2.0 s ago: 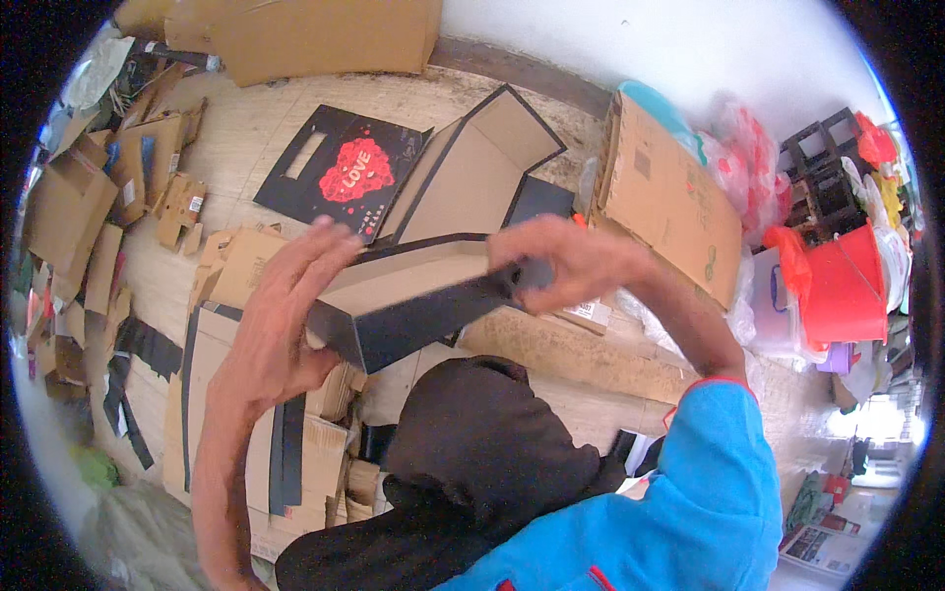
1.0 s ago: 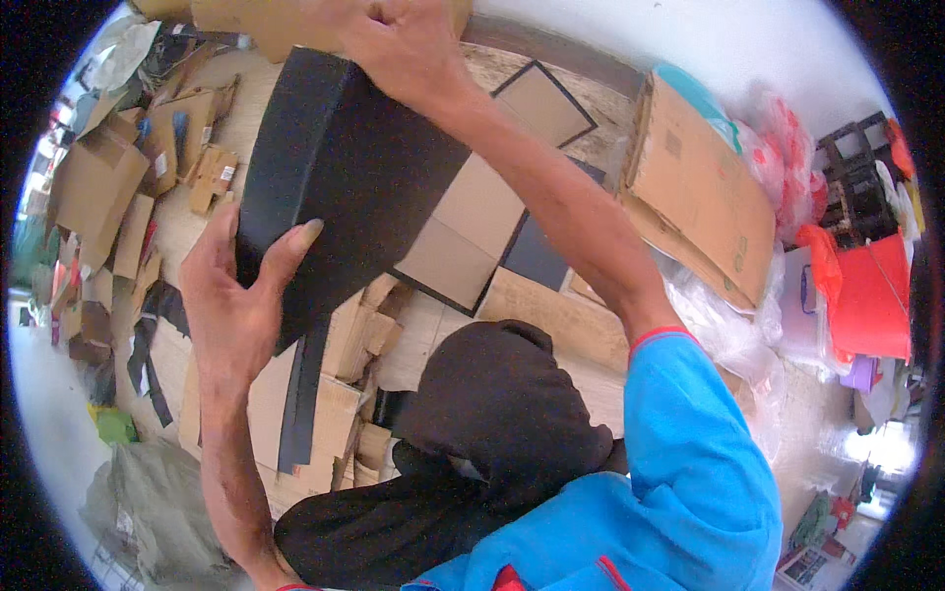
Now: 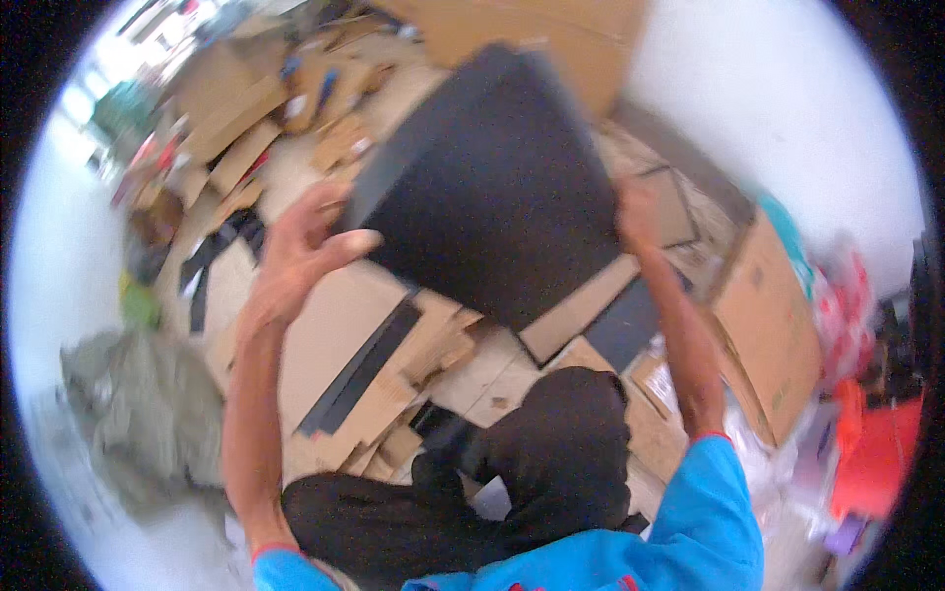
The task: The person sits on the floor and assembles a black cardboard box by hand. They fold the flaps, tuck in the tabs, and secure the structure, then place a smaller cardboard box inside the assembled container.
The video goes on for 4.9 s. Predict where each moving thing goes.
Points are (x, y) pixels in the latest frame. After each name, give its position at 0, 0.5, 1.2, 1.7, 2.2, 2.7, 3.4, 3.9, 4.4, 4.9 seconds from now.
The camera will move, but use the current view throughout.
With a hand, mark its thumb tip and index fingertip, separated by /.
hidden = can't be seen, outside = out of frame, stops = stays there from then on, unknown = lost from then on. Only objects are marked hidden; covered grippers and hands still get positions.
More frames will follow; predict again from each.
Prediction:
plain black cardboard tray: (487, 189) (479, 213) (508, 248) (519, 261) (476, 366) (527, 284) (602, 288) (583, 313) (500, 297) (479, 281)
left hand: (369, 244)/(362, 195) (298, 184)/(331, 169) (391, 210)/(409, 220) (432, 208)/(442, 199) (547, 321)/(530, 302) (461, 310)/(440, 308) (483, 334)/(470, 307) (468, 349)/(450, 313) (447, 306)/(428, 259) (429, 247)/(398, 233)
right hand: (620, 174)/(620, 176) (646, 190)/(611, 198) (637, 232)/(631, 242) (639, 200)/(623, 220) (537, 260)/(545, 256) (645, 140)/(650, 187) (676, 149)/(668, 181) (523, 311)/(573, 279) (539, 196)/(545, 212) (558, 150)/(580, 172)

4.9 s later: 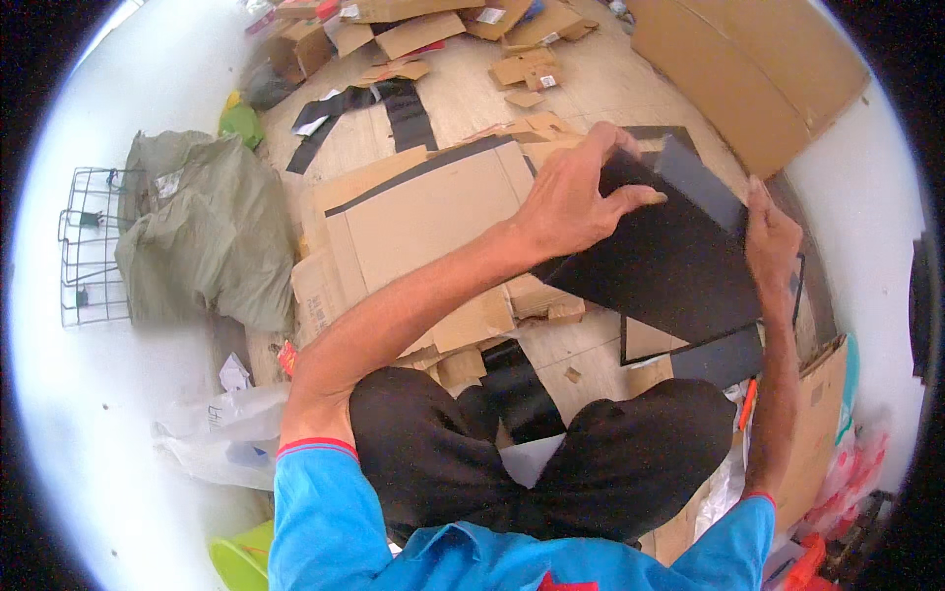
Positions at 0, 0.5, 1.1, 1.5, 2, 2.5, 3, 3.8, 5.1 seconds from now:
plain black cardboard tray: (664, 251) (593, 201) (495, 193) (480, 210) (482, 217) (488, 215) (493, 205) stops
black LOVE gift box with red heart: (664, 343) (664, 343) (664, 343) (664, 343) (664, 343) (664, 343) (664, 343) (664, 343) (720, 264)
left hand: (650, 197)/(622, 168) (514, 232)/(500, 226) (428, 239)/(425, 240) (431, 245)/(426, 248) (432, 262)/(410, 269) (433, 240)/(413, 207) (427, 234)/(409, 203) (536, 243)/(538, 234) (650, 329)/(638, 342)
right hand: (757, 186)/(758, 214) (655, 102)/(673, 119) (488, 118)/(517, 89) (491, 141)/(514, 108) (487, 154)/(505, 135) (489, 146)/(503, 127) (658, 301)/(675, 292) (654, 288)/(678, 288) (704, 396)/(697, 401)

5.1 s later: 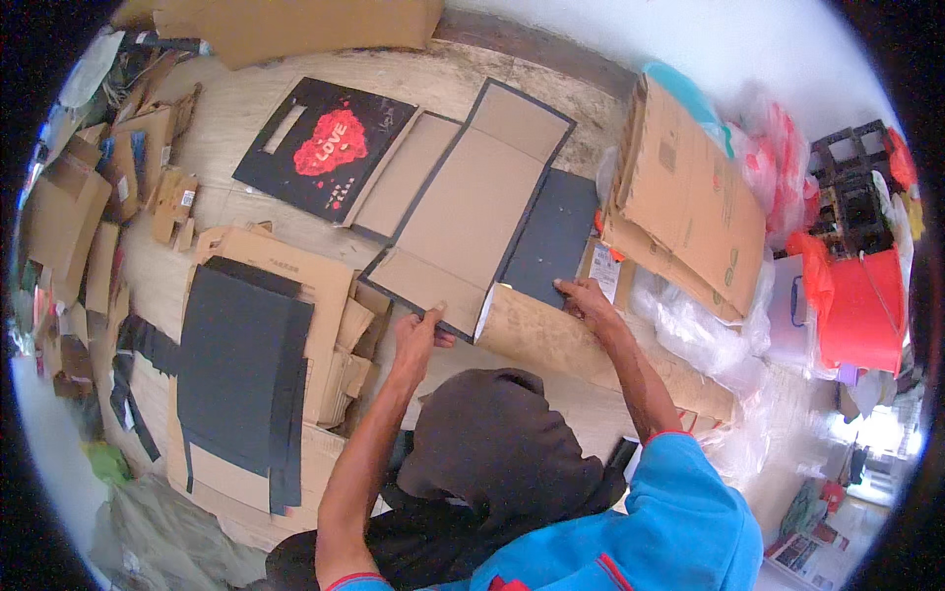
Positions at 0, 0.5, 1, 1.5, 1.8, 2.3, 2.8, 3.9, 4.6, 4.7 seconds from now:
black LOVE gift box with red heart: (431, 185) (422, 173) (460, 95) (484, 128) (486, 160) (486, 122) (478, 121) (539, 236) (509, 220) (483, 198)
left hand: (440, 303)/(445, 319) (399, 245)/(409, 249) (385, 225)/(409, 270) (406, 244)/(332, 130) (309, 194)/(290, 161) (279, 212)/(267, 186) (317, 201)/(336, 199) (436, 238)/(391, 212) (410, 231)/(385, 209) (371, 218)/(342, 195)
right hand: (559, 278)/(559, 287) (577, 233)/(567, 242) (601, 144)/(562, 153) (543, 249)/(483, 208) (459, 365)/(405, 324) (405, 310)/(388, 212) (428, 254)/(417, 220) (514, 219)/(532, 157) (450, 174)/(474, 113) (428, 154)/(436, 44)

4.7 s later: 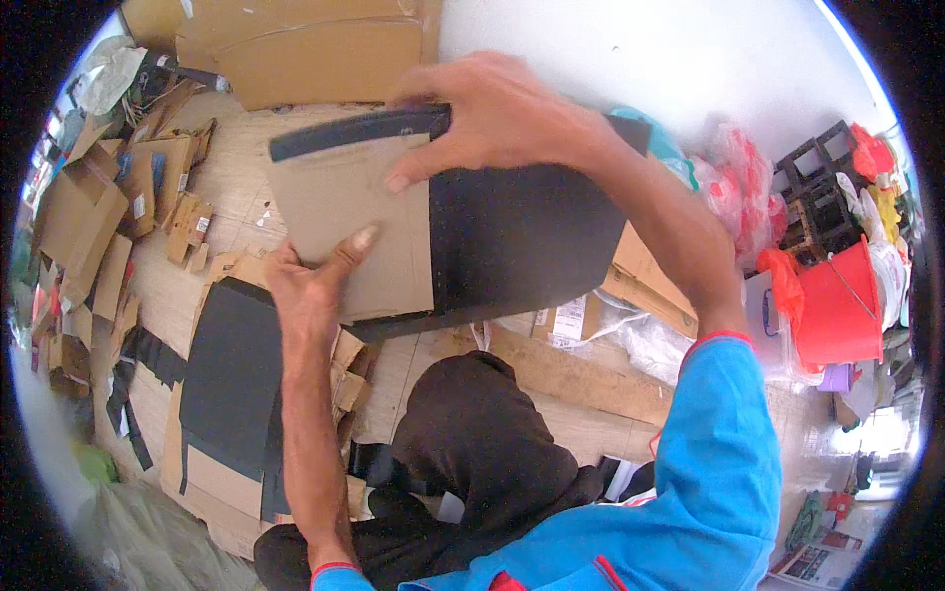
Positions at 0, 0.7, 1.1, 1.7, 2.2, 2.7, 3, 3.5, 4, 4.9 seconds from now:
black LOVE gift box with red heart: (458, 229) (411, 162) (386, 166) (381, 172) (262, 231) (179, 263) (186, 269) (197, 332) (187, 367) (235, 452)
left hand: (376, 232)/(355, 219) (279, 211)/(259, 190) (258, 228)/(241, 202) (204, 182)/(194, 168) (67, 210)/(68, 191) (58, 304)/(63, 279) (64, 334)/(69, 314) (76, 432)/(73, 402) (86, 462)/(82, 433) (281, 536)/(282, 516)
right hand: (415, 188)/(422, 115) (695, 60)/(662, 40) (575, 90)/(553, 75) (627, 36)/(556, 34) outside (196, 92)/(217, 32) (169, 236)/(143, 145) outside outside (171, 467)/(149, 439)

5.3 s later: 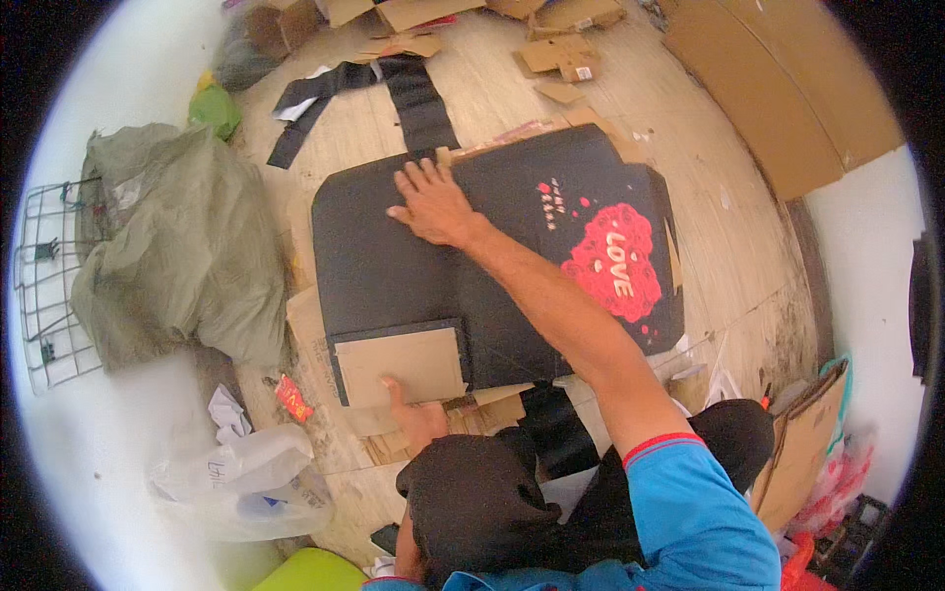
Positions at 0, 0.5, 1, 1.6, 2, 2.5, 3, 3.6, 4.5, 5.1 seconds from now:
black LOVE gift box with red heart: (495, 273) (504, 267) (489, 273) (499, 259) (498, 249) (491, 279) (496, 285) (489, 275) (503, 254) (534, 253)
left hand: (384, 379)/(395, 364) (385, 392)/(391, 377) (392, 390)/(394, 376) (418, 398)/(412, 378) (417, 392)/(409, 376) (419, 386)/(419, 374) (417, 391)/(417, 371) (401, 393)/(405, 380) (398, 270)/(381, 240) (398, 270)/(379, 239)
right hand: (393, 208)/(401, 169) (360, 241)/(363, 203) (373, 243)/(367, 199) (439, 129)/(473, 110) (458, 112)/(469, 111) (472, 262)/(442, 236) (448, 255)/(435, 231) (423, 268)/(405, 249) (568, 231)/(574, 222) (706, 299)/(706, 313)

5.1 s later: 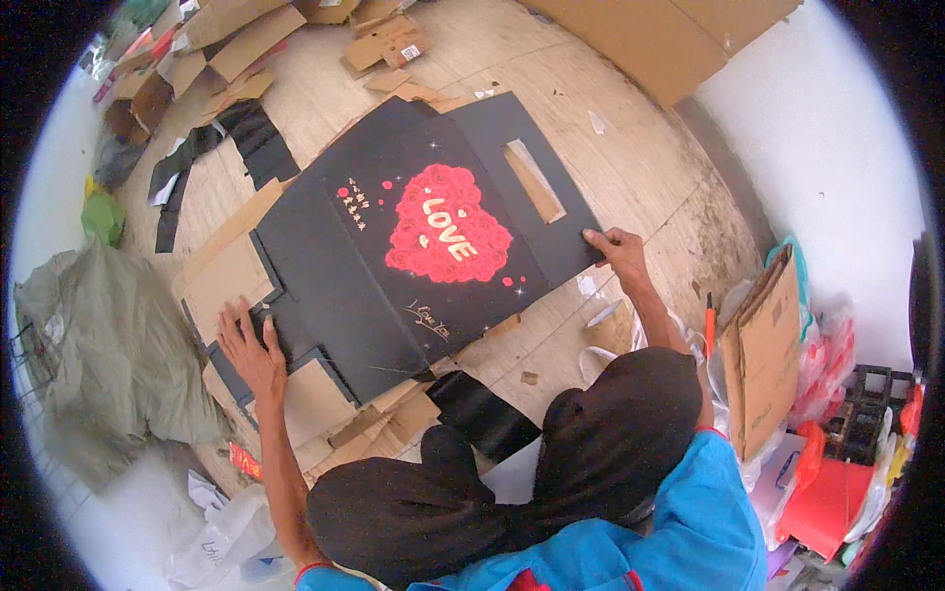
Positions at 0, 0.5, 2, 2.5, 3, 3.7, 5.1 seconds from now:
black LOVE gift box with red heart: (376, 259) (368, 279) (344, 298) (338, 297) (339, 280) (328, 299) (343, 298)
left hand: (266, 321)/(241, 300) (271, 323)/(244, 302) (211, 327)/(184, 333) (210, 330)/(188, 359) (203, 325)/(204, 342) (185, 360)/(168, 354) (290, 369)/(239, 333)
right hand: (590, 234)/(598, 249) (545, 273)/(548, 238) (475, 227)/(496, 211) (470, 219)/(487, 200) (456, 194)/(488, 183) (453, 214)/(491, 202) (515, 219)/(510, 204)

